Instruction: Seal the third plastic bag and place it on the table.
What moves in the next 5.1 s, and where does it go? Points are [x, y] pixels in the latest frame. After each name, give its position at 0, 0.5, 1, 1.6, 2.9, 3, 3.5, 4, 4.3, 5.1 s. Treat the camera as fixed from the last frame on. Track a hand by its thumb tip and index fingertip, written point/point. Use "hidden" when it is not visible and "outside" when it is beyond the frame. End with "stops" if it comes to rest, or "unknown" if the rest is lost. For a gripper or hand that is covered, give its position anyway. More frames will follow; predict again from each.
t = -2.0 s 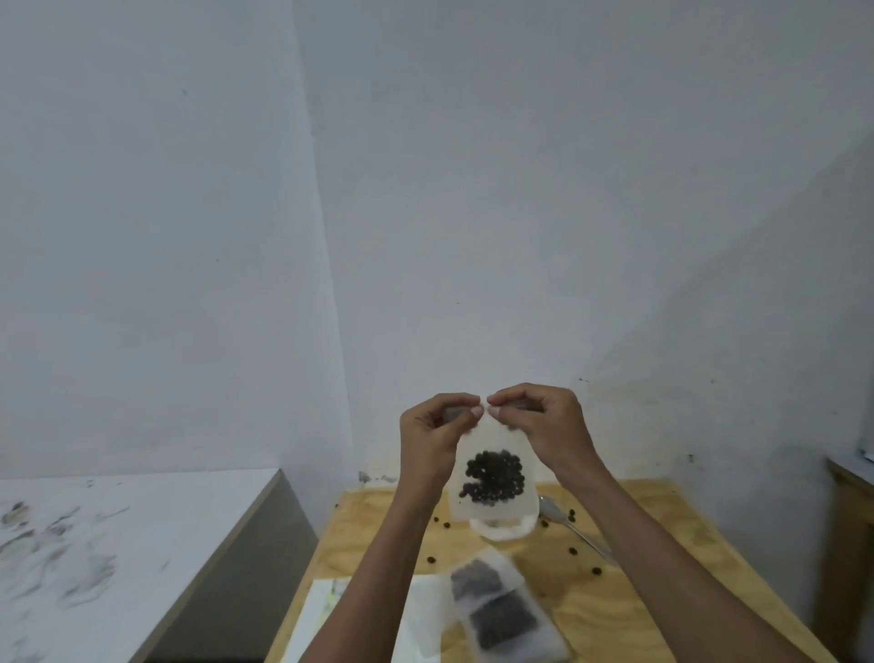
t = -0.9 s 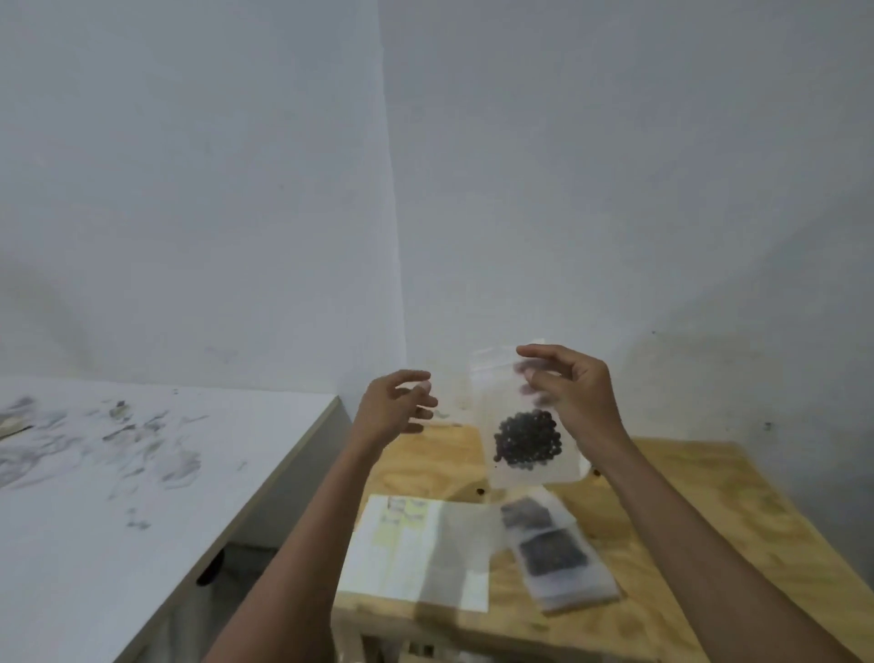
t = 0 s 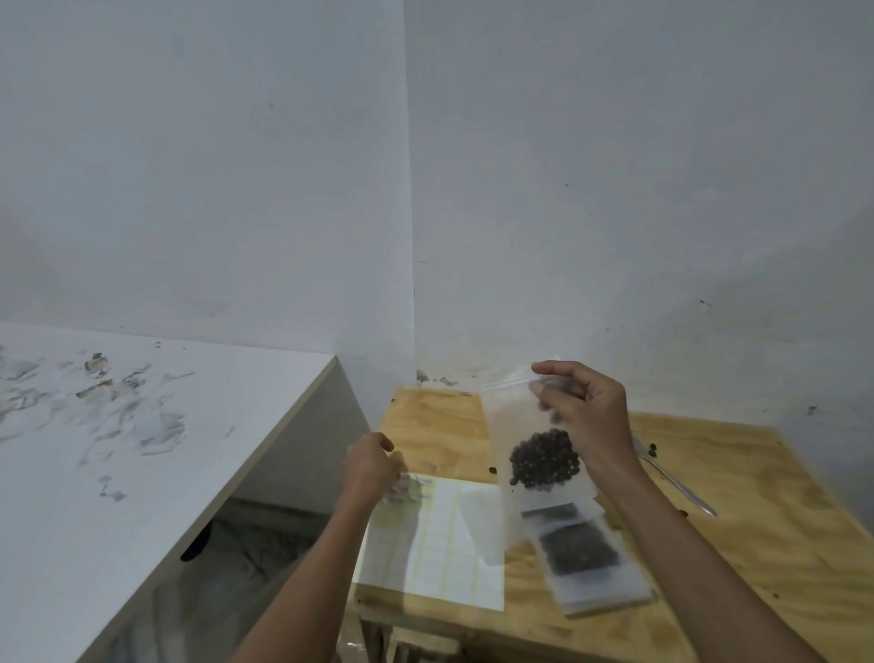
translucent bag of black granules: [541, 446] [549, 450] [545, 451] [568, 448] [459, 400] [445, 395] [443, 418] [442, 426] stops
translucent bag of black granules: [546, 517] [546, 517] [546, 517] [546, 517] [546, 517] [546, 517] [544, 501] [538, 490] [555, 411] [513, 408]
small white sticker label: [402, 485] [444, 395] [518, 387] [547, 390] [451, 367] [438, 361] [441, 395] hidden hidden hidden
left hand: [394, 453]/[389, 450] [434, 393]/[417, 374] [500, 385]/[478, 358] [549, 387]/[540, 368] [442, 380]/[443, 352] [426, 376]/[427, 352] [429, 409]/[433, 393] [438, 374]/[437, 365] [458, 345]/[463, 340] [461, 367]/[472, 344]
right hand: [535, 386]/[534, 370] [547, 386]/[547, 370] [545, 372]/[542, 364] [552, 383]/[557, 354] [498, 384]/[498, 357] [495, 410]/[492, 395] [513, 500]/[510, 476] [524, 456]/[505, 453] [582, 383]/[561, 370] [525, 362]/[526, 341]

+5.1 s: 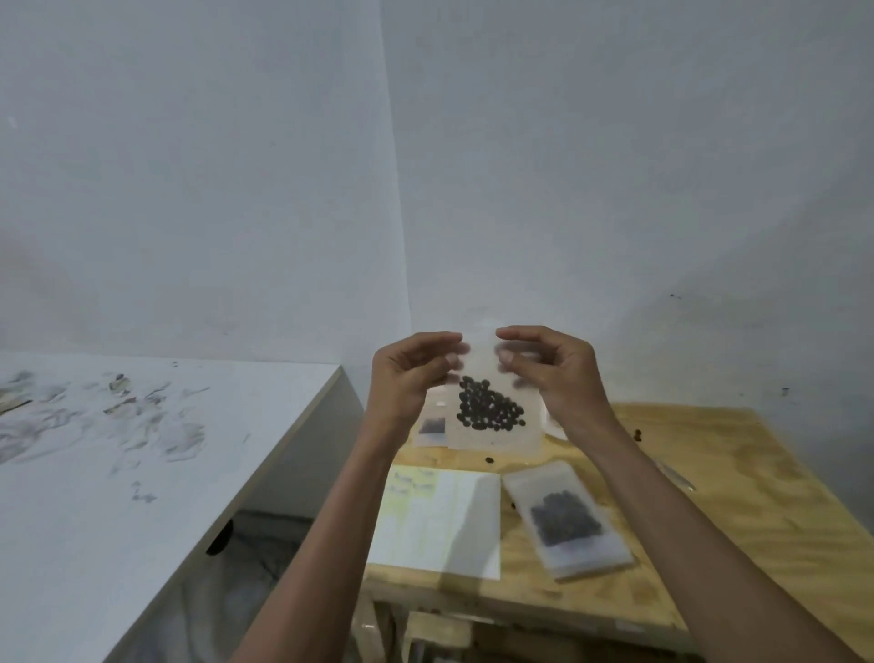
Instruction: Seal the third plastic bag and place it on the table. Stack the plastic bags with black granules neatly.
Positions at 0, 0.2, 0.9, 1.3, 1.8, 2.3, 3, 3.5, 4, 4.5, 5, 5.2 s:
translucent bag of black granules: [492, 391] [482, 394] [505, 407] [518, 407] [554, 399] [541, 385] [481, 397] [437, 404] [433, 432] stops
translucent bag of black granules: [564, 518] [564, 518] [564, 518] [564, 518] [564, 518] [564, 518] [564, 518] [564, 518] [564, 518] [568, 523] [576, 512] [565, 479]
small white sticker label: hidden hidden [408, 479] [496, 392] [529, 368] [525, 353] [483, 378] [444, 394] hidden hidden hidden hidden
left hand: [448, 361]/[457, 340] [417, 379]/[413, 360] [389, 470]/[390, 448] [486, 390]/[462, 362] [526, 362]/[489, 335] [520, 353]/[521, 335] [467, 384]/[461, 358] [422, 403]/[424, 397] [436, 401]/[435, 403] [536, 487]/[510, 491] [540, 496]/[536, 489] [520, 463]/[524, 452]
right hand: [502, 353]/[501, 334] [494, 362]/[490, 341] [517, 377]/[512, 360] [532, 373]/[529, 355] [533, 364]/[538, 331] [527, 350]/[529, 328] [499, 388]/[494, 358] [447, 416]/[457, 389] [466, 409]/[465, 405] [554, 497]/[583, 499] [573, 488]/[591, 495] [566, 457]/[578, 448]

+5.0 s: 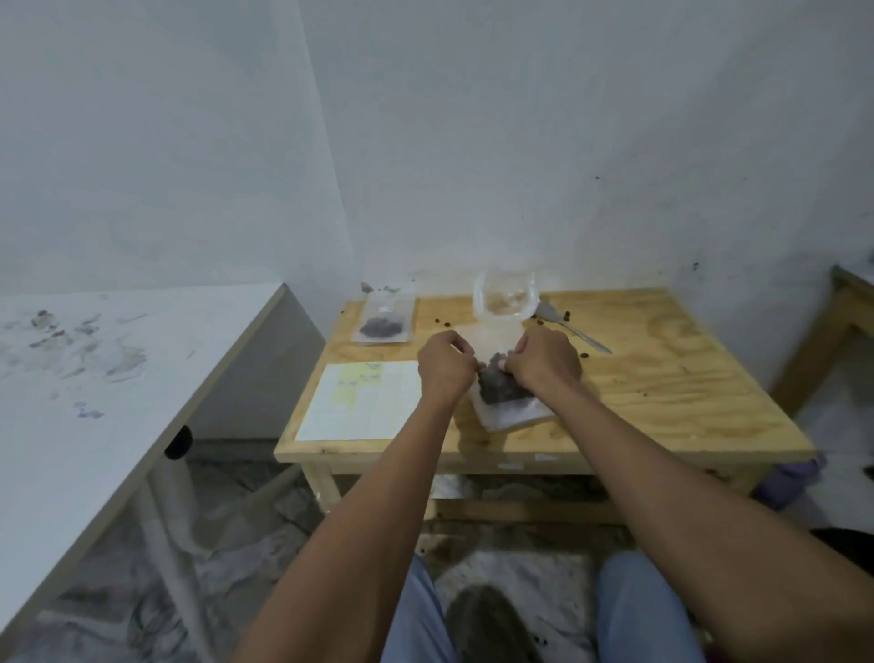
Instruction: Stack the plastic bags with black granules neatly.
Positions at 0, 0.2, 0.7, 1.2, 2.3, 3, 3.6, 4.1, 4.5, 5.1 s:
translucent bag of black granules: [501, 373] [488, 343] [398, 294] [385, 307] [415, 297] [411, 303] [359, 291] [362, 303] [371, 299] [371, 299]
small white sticker label: hidden hidden hidden [350, 381] [416, 289] [417, 296] [376, 296] hidden hidden hidden
left hand: [473, 369]/[468, 361] [454, 340]/[455, 328] [336, 355]/[319, 343] [341, 381]/[323, 370] [407, 291]/[382, 284] [410, 299]/[410, 277] [363, 301]/[359, 285] [363, 311]/[365, 315] [387, 290]/[384, 294] [481, 367]/[457, 362]
right hand: [503, 358]/[519, 362] [493, 329]/[503, 319] [425, 287]/[411, 262] [413, 297]/[400, 276] [421, 284]/[429, 272] [418, 297]/[419, 278] [389, 307]/[387, 283] [379, 311]/[387, 307] [413, 295]/[417, 294] [494, 375]/[516, 375]

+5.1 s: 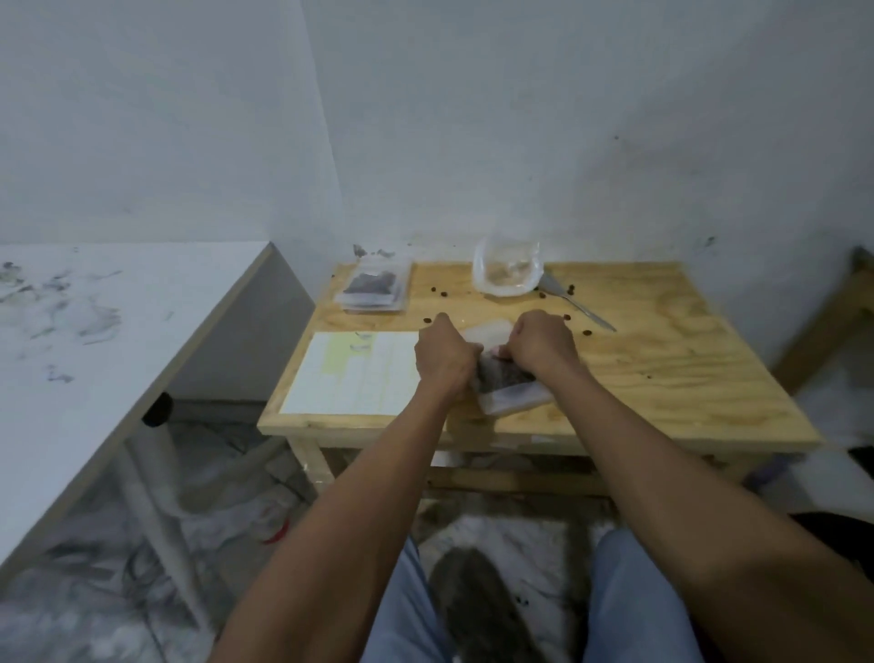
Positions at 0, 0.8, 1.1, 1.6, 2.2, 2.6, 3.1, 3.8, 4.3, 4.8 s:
translucent bag of black granules: [504, 369] [438, 280] [432, 284] [441, 285] [456, 285] [455, 284] [452, 282] [436, 291] [370, 250] [363, 260]
small white sticker label: hidden hidden [372, 335] [394, 270] [447, 263] [451, 258] [449, 258] [436, 275] [377, 241] hidden
left hand: [479, 342]/[453, 335] [355, 326]/[327, 317] [366, 325]/[338, 314] [389, 269]/[371, 253] [441, 260]/[414, 247] [448, 252]/[411, 241] [440, 255]/[400, 210] [424, 271]/[421, 253] [361, 259]/[352, 243] [350, 263]/[348, 260]
right hand: [492, 350]/[515, 352] [455, 256]/[446, 237] [446, 258]/[439, 244] [454, 262]/[449, 245] [454, 257]/[453, 245] [462, 252]/[458, 244] [454, 254]/[453, 245] [441, 268]/[440, 254] [389, 253]/[392, 241] [376, 257]/[386, 252]

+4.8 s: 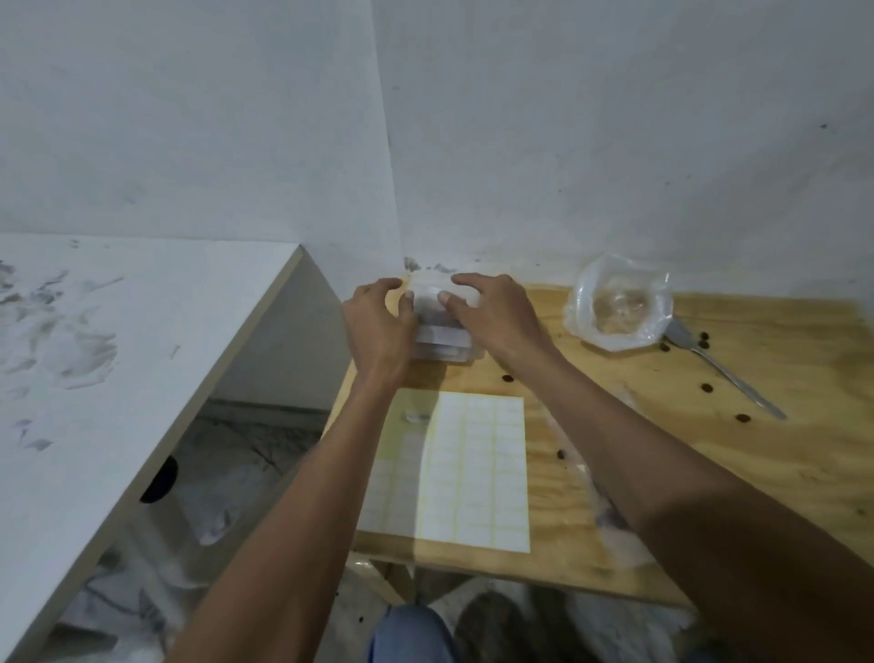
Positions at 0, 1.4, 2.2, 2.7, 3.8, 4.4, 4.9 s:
translucent bag of black granules: [434, 309] [466, 393] [466, 393] [466, 393] [466, 393] hidden hidden
translucent bag of black granules: [612, 511] [627, 368] [556, 369] [591, 378] [549, 389] [439, 297] [449, 299]
small white sticker label: [417, 417] hidden [425, 410] [569, 344] [541, 353] [441, 275] hidden
left hand: [406, 293]/[401, 286] [496, 371]/[482, 361] [406, 405]/[383, 375] [553, 338]/[510, 315] [526, 365]/[522, 320] [419, 290]/[420, 276] [421, 284]/[416, 278]
right hand: [443, 290]/[453, 278] [644, 339]/[638, 316] [574, 347]/[559, 322] [579, 326]/[584, 309] [546, 359]/[543, 334] [451, 284]/[454, 270] [471, 291]/[473, 285]

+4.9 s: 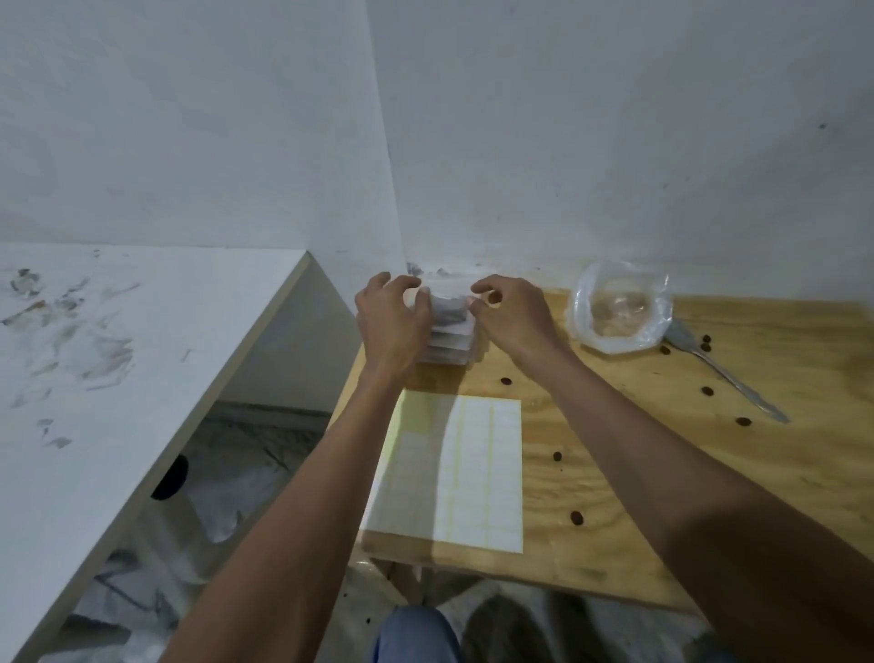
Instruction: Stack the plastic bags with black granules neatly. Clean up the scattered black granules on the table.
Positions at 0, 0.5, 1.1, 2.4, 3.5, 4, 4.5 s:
left hand: [421, 289]/[417, 283] [526, 442]/[505, 404] [530, 463]/[497, 412] [529, 460]/[495, 411] [536, 453]/[483, 386] stops
right hand: [470, 295]/[473, 289] [556, 444]/[562, 456] [580, 524]/[580, 521] [545, 451]/[562, 449] [501, 388]/[508, 371] [541, 347]/[528, 361] [541, 310]/[524, 338]

